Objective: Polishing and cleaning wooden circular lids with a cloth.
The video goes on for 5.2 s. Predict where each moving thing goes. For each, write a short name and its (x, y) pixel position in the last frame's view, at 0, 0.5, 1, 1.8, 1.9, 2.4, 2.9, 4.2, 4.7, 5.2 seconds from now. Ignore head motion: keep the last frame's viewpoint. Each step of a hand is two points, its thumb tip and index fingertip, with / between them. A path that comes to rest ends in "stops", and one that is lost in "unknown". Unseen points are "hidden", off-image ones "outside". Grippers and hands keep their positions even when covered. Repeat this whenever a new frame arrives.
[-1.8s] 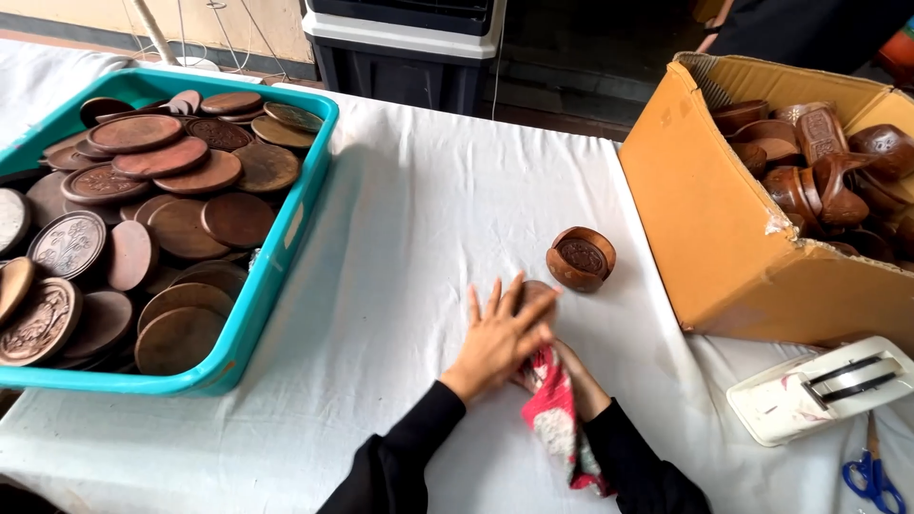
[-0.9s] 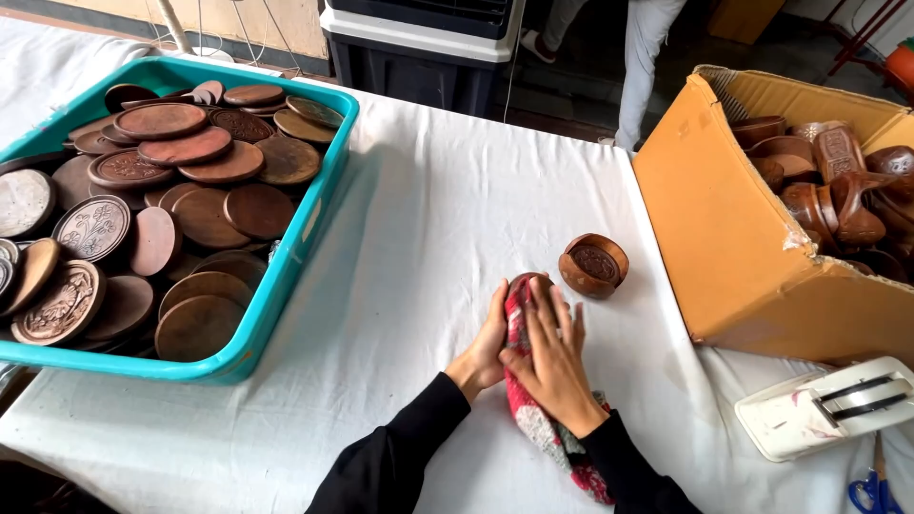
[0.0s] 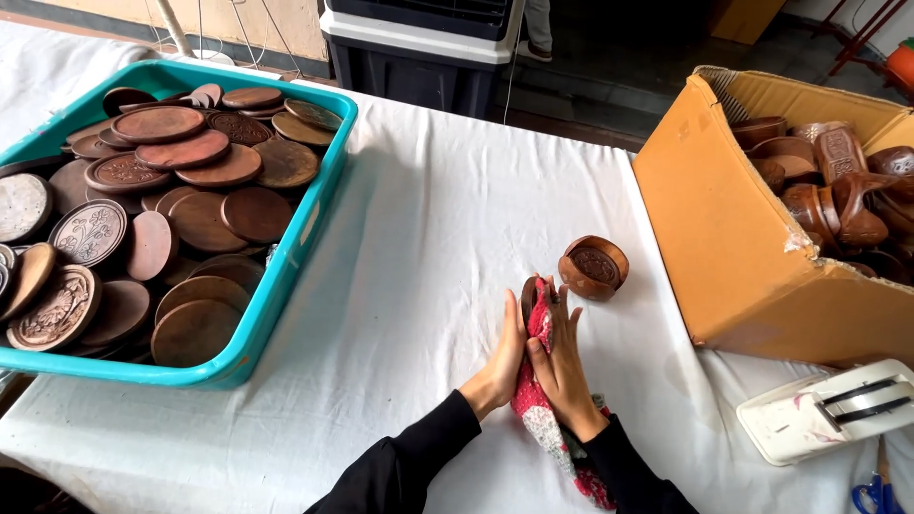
red floral cloth: (541, 410) (563, 420) (580, 405) (555, 414) (553, 426) (546, 415) (554, 408) (548, 416) (558, 412) (615, 383)
carved round wooden lid: (530, 301) (549, 319) (545, 316) (543, 317) (543, 317) hidden hidden hidden (521, 310) (598, 258)
left hand: (504, 295)/(542, 287) (579, 388)/(550, 290) (548, 309)/(529, 266) (498, 289)/(557, 304) (484, 282)/(551, 282) (516, 306)/(532, 280) (575, 363)/(547, 278) (517, 311)/(532, 272) (565, 362)/(537, 273) (559, 334)/(533, 266)
right hand: (532, 340)/(547, 288) (582, 315)/(537, 308) (575, 308)/(558, 328) (527, 360)/(547, 286) (510, 379)/(522, 302) (552, 329)/(541, 294) (554, 312)/(533, 313) (557, 328)/(550, 287) (547, 319)/(531, 317) (636, 286)/(631, 272)

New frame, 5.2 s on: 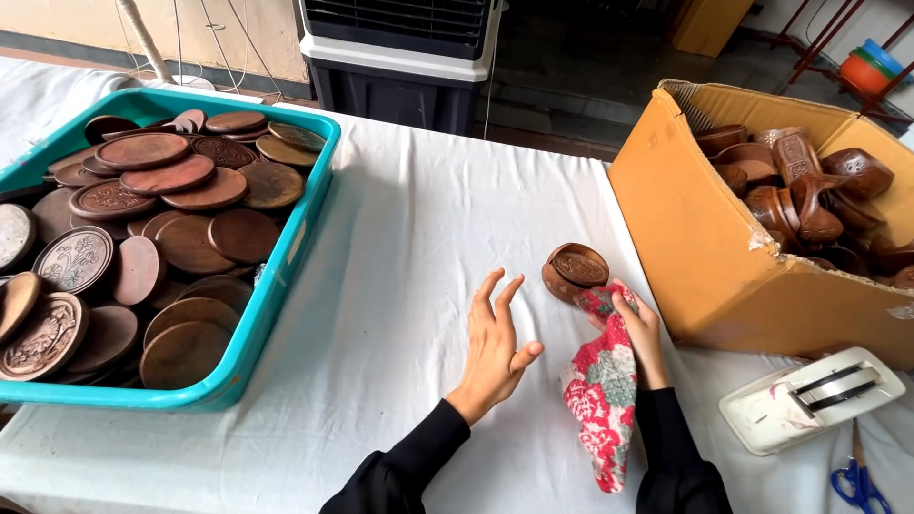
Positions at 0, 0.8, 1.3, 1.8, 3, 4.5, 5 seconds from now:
red floral cloth: (603, 391) (600, 412) (563, 429) (562, 415) (539, 334) (551, 444) (547, 429)
left hand: (543, 345)/(515, 278) (546, 356)/(522, 288) (536, 352)/(535, 327) unknown
right hand: (618, 293)/(612, 279) (594, 320)/(594, 280) (521, 347)/(530, 335) (517, 345)/(529, 340) (532, 341)/(517, 328) (506, 341)/(504, 304) (518, 337)/(538, 288)

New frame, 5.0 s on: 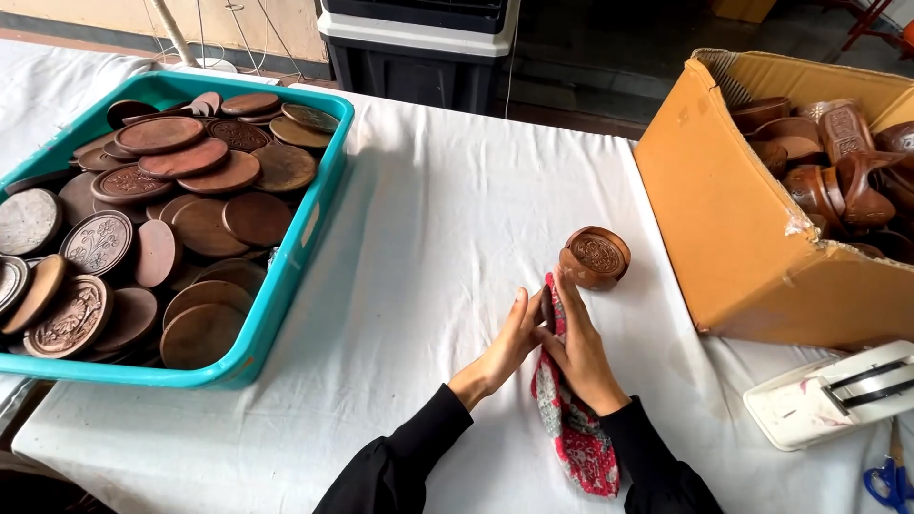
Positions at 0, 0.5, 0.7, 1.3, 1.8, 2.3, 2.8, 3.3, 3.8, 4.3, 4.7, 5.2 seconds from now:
red floral cloth: (568, 418) (569, 406) (570, 410) (546, 440) (558, 430) (556, 423) (563, 413) (568, 406) (561, 421) (559, 414) (564, 398) (543, 419)
dark round wooden lid: (548, 308) (551, 318) (540, 320) (520, 309) (528, 315) (535, 320) (534, 331) (546, 332) (544, 325) (542, 319) (541, 313) hidden
left hand: (519, 292)/(552, 282) (543, 301)/(557, 284) (533, 295)/(560, 281) (470, 280)/(535, 276) (542, 306)/(560, 286) (550, 308)/(522, 277) (543, 306)/(547, 286) (537, 305)/(553, 295) (511, 298)/(549, 283) (566, 331)/(543, 274) (540, 303)/(523, 272) (529, 295)/(561, 288)
right hand: (539, 324)/(560, 274) (562, 308)/(553, 305) (553, 308)/(551, 323) (497, 376)/(509, 300) (563, 317)/(567, 266) (546, 315)/(535, 285) (543, 323)/(531, 298) (580, 299)/(582, 269) (554, 322)/(552, 276) (548, 316)/(530, 314) (553, 312)/(547, 304) (560, 303)/(577, 275)

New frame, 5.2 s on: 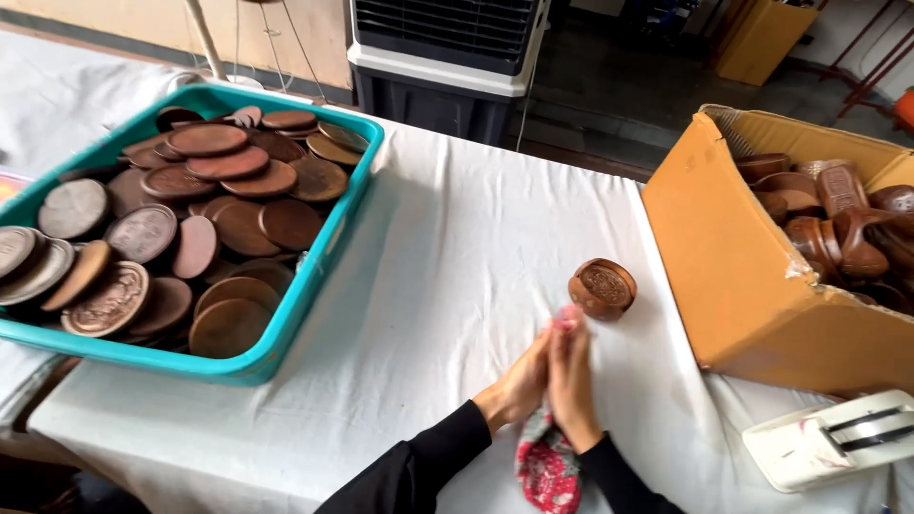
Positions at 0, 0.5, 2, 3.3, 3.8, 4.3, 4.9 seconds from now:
red floral cloth: (548, 450) (548, 456) (546, 446) (567, 431) (557, 437) (552, 448) (562, 437)
dark round wooden lid: hidden hidden hidden (556, 336) (553, 358) (556, 352) (560, 344)
left hand: (541, 324)/(571, 319) (511, 311)/(557, 301) (533, 315)/(554, 319) (556, 320)/(559, 298) (547, 319)/(575, 320) (542, 324)/(557, 298) (562, 339)/(553, 298)
right hand: (572, 334)/(588, 308) (546, 363)/(563, 311) (551, 344)/(552, 307) (572, 334)/(564, 328) (566, 330)/(587, 321) (558, 348)/(566, 304) (579, 331)/(565, 324)

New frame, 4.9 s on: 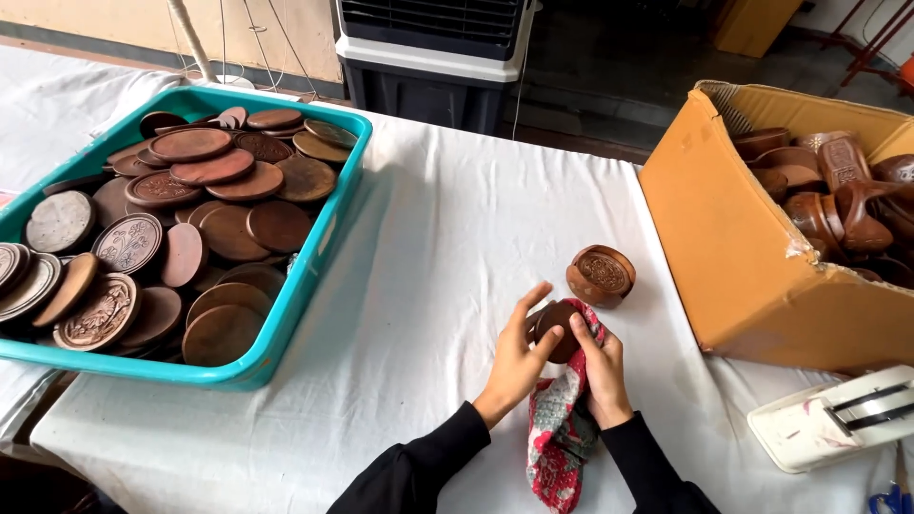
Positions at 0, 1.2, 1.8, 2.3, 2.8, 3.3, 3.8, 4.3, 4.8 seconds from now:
red floral cloth: (561, 427) (540, 436) (548, 437) (561, 423) (628, 408) (622, 406) (609, 406) (623, 417) (621, 421)
dark round wooden lid: (558, 333) (549, 333) (562, 328) (567, 330) (614, 276) (605, 264) (545, 297) (552, 324) (544, 323)
round wooden holder: (600, 277) (600, 277) (600, 277) (600, 277) (600, 277) (607, 269) (547, 301) (548, 326) (536, 325)
left hand: (559, 328)/(550, 286) (528, 309)/(549, 285) (580, 370)/(555, 284) (568, 370)/(563, 295) (625, 307)/(599, 255) (623, 303)/(578, 237) (539, 338)/(533, 263) (537, 358)/(556, 277) (529, 360)/(555, 273)
right hand: (578, 318)/(564, 312) (554, 330)/(556, 286) (557, 320)/(541, 311) (578, 315)/(568, 318) (728, 316)/(686, 320) (722, 308)/(678, 310) (633, 317)/(650, 315) (626, 333)/(652, 319) (614, 331)/(648, 320)

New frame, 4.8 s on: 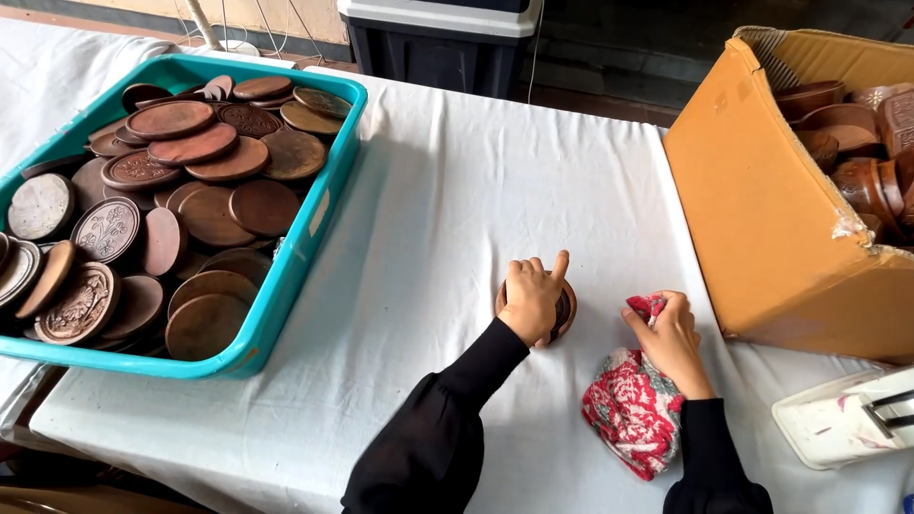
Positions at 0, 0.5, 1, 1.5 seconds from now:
red floral cloth: (631, 404) (634, 407) (649, 290) (681, 303)
left hand: (533, 345)/(560, 253) (543, 344)/(549, 263) (538, 329)/(534, 238) (513, 262)/(518, 241)
right hand: (624, 312)/(661, 299) (635, 408)/(624, 320) (642, 300)/(668, 267) (582, 299)/(583, 287)

